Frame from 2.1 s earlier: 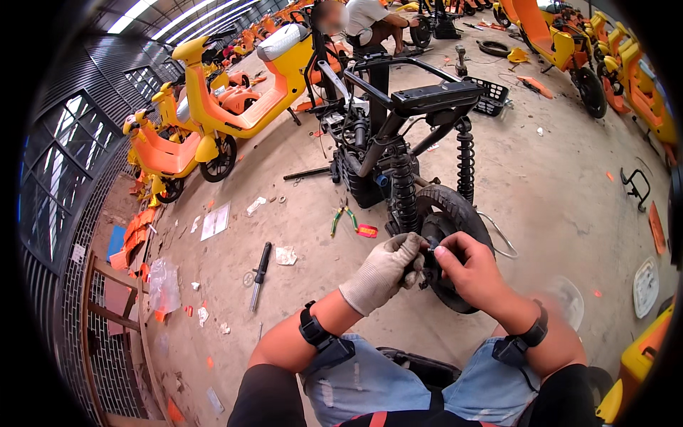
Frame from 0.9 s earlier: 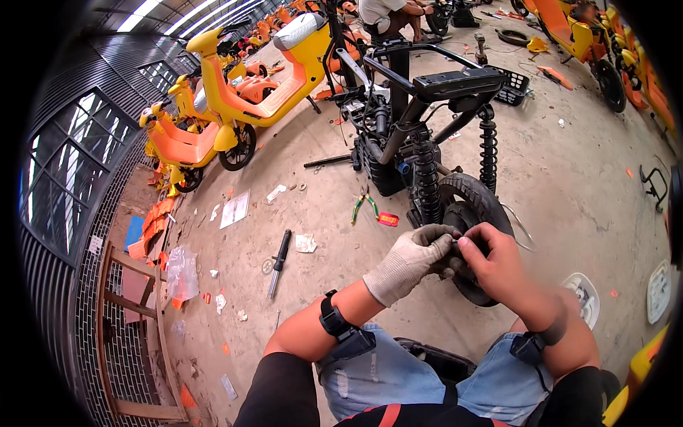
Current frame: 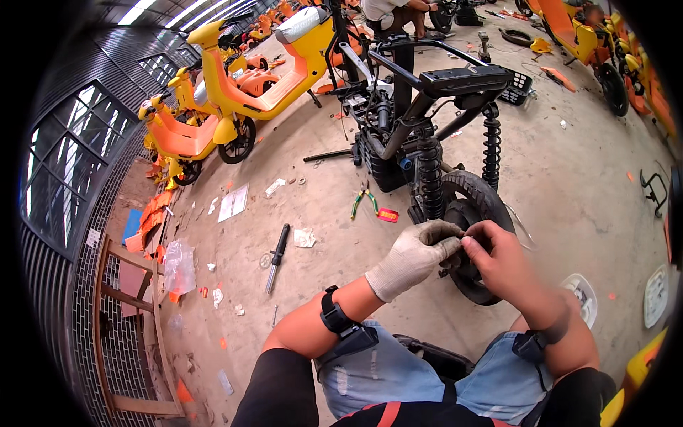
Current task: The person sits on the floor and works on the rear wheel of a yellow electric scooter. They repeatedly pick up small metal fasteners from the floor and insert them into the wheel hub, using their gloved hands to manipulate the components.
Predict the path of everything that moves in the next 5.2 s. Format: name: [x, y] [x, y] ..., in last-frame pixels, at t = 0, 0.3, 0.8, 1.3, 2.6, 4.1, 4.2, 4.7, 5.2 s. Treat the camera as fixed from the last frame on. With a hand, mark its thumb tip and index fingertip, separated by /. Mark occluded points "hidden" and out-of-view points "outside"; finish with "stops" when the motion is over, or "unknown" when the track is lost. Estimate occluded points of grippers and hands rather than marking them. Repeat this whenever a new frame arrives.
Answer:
left hand: [459, 239]/[461, 235] [464, 239]/[465, 230] [459, 235]/[461, 234] [458, 236]/[461, 231] [455, 231]/[456, 228] [461, 232]/[457, 255] [460, 232]/[459, 250] [461, 239]/[461, 234] [459, 239]/[461, 229]
right hand: [466, 241]/[469, 238] [469, 233]/[468, 237] [466, 238]/[466, 237] [466, 236]/[465, 237] [466, 237]/[467, 237] [465, 243]/[470, 251] stops

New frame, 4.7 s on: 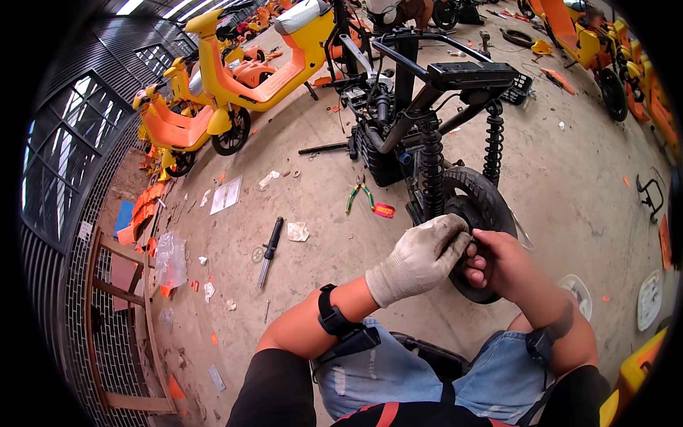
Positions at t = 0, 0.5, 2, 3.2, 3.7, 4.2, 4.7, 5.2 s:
small metal bolt: [473, 237] [470, 237] [462, 255] [463, 255] [450, 257] hidden hidden hidden
left hand: [464, 237]/[464, 231] [462, 237]/[464, 226] [460, 250]/[459, 245] [461, 245]/[460, 248] [449, 248]/[444, 254] [436, 224]/[430, 238] [444, 222]/[441, 227] [432, 217]/[438, 225]
right hand: [477, 229]/[472, 252] [478, 234]/[469, 252] [468, 251]/[445, 270] [467, 252]/[450, 272] [453, 255]/[444, 279] [441, 258]/[443, 261] [429, 229]/[429, 250] [428, 209]/[414, 234]

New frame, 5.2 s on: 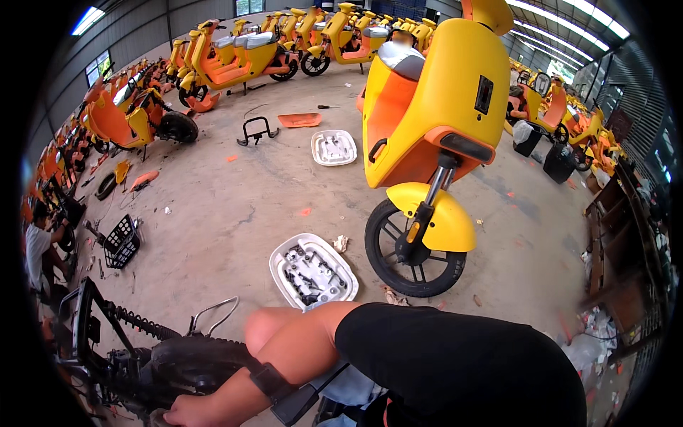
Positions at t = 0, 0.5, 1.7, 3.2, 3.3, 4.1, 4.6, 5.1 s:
left hand: [162, 417]/[170, 413] [157, 407]/[172, 412] [166, 402]/[168, 398] [144, 416]/[149, 412] [140, 419]/[147, 414] outside outside outside
right hand: [161, 413]/outside [176, 421]/[183, 420] [161, 386]/[178, 401] [159, 389]/[174, 396] [163, 390]/[180, 396] [229, 413]/[227, 410] [240, 417]/[234, 413] [246, 417]/[241, 408]

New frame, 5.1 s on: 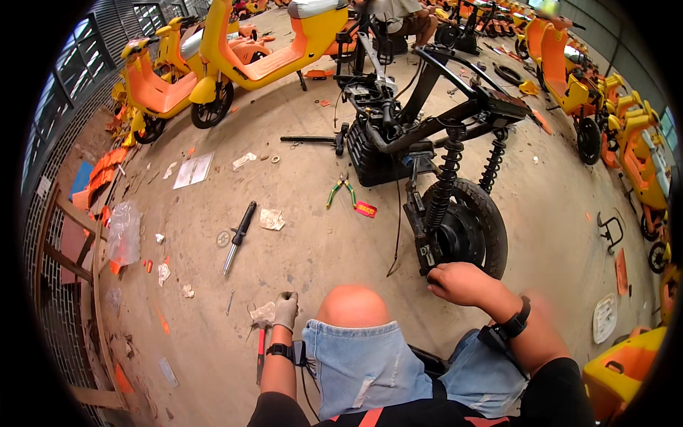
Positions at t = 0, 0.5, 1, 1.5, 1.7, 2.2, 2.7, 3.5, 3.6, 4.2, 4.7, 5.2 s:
small metal bolt: hidden hidden [470, 213] [462, 223] [467, 220] [471, 223] [474, 221] [467, 224] [469, 224] [478, 228] [482, 229] [485, 233]
small dark metal fastener: [288, 296] [293, 268] [484, 215] [481, 215] [482, 212] [491, 216] [494, 214] [488, 220] [488, 221] [484, 225] [490, 226] [491, 226]
left hand: [295, 294]/[294, 295] [250, 247]/[268, 247] [467, 217]/[464, 211] [469, 213]/[464, 208] [463, 214]/[460, 217] [473, 219]/[471, 226] [477, 216]/[471, 230] [473, 229]/[465, 225] [471, 231]/[463, 226] [478, 234]/[474, 230] [481, 235]/[476, 228] [483, 231]/[479, 250]
right hand: [432, 289]/[439, 282] [425, 293]/[429, 284] [482, 224]/[475, 215] [469, 228]/[465, 222] [471, 222]/[468, 221] [475, 228]/[471, 226] [478, 226]/[476, 220] [475, 220]/[469, 244] [475, 220]/[470, 245] [481, 211]/[486, 242] [486, 212]/[488, 242] [488, 227]/[484, 251]

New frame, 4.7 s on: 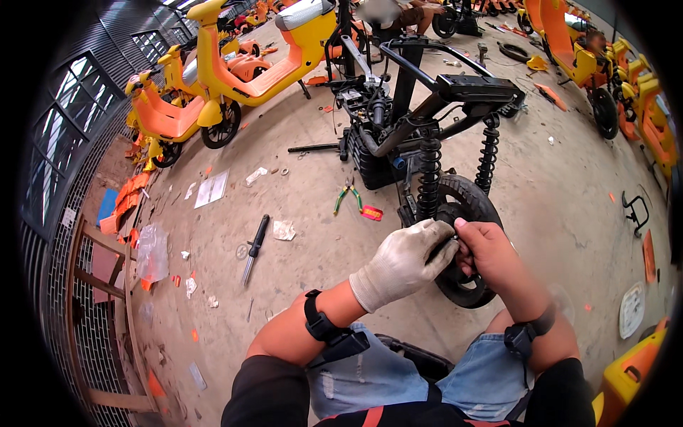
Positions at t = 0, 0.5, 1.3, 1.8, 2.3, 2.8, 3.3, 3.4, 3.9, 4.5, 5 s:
small metal bolt: [456, 237] [454, 244] [451, 239] [449, 240] hidden hidden hidden hidden hidden [442, 238] [440, 243]
left hand: [452, 245]/[449, 237] [450, 242]/[449, 262] [447, 248]/[448, 239] [442, 246]/[443, 240] [411, 226]/[416, 243] [434, 225]/[436, 219] [411, 246]/[418, 244] [403, 241]/[408, 246] [406, 230]/[406, 231] [431, 239]/[434, 230] [435, 237]/[434, 244]
right hand: [460, 217]/[465, 251] [455, 238]/[457, 263] [456, 230]/[459, 257] [454, 232]/[454, 260] [429, 250]/[438, 250] [416, 217]/[415, 225] [405, 227]/[407, 235] [407, 233]/[411, 234] [436, 223]/[424, 245] [447, 233]/[437, 252] [445, 243]/[441, 252]

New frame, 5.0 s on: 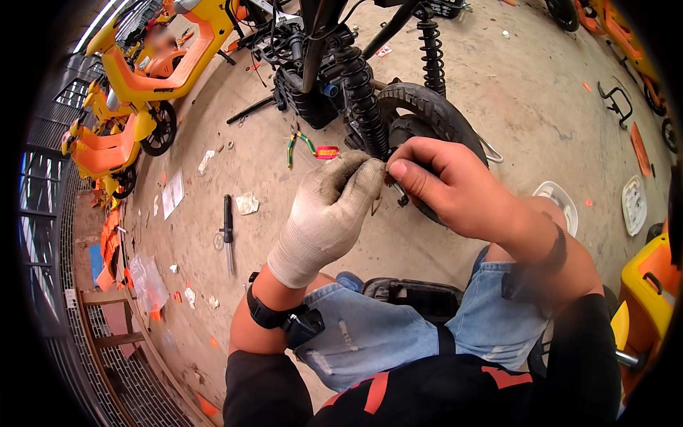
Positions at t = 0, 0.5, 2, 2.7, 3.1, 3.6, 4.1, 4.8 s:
small metal bolt: [386, 171] [384, 151] hidden hidden hidden hidden hidden hidden
small dark metal fastener: [383, 170] [377, 151] hidden hidden hidden [386, 196] [399, 201] [387, 194]
left hand: [375, 166]/[381, 174] [366, 158]/[372, 158] [235, 164]/[239, 168] [259, 237]/[255, 209] [308, 274]/[325, 252] [379, 197]/[383, 195] [393, 204]/[396, 202] [385, 197]/[391, 196]
right hand: [392, 169]/[393, 181] [395, 135]/[390, 172] [387, 151]/[386, 140] [355, 158]/[358, 150] [367, 151]/[369, 142] [462, 146]/[458, 136] [458, 131]/[457, 127] [443, 142]/[442, 115]

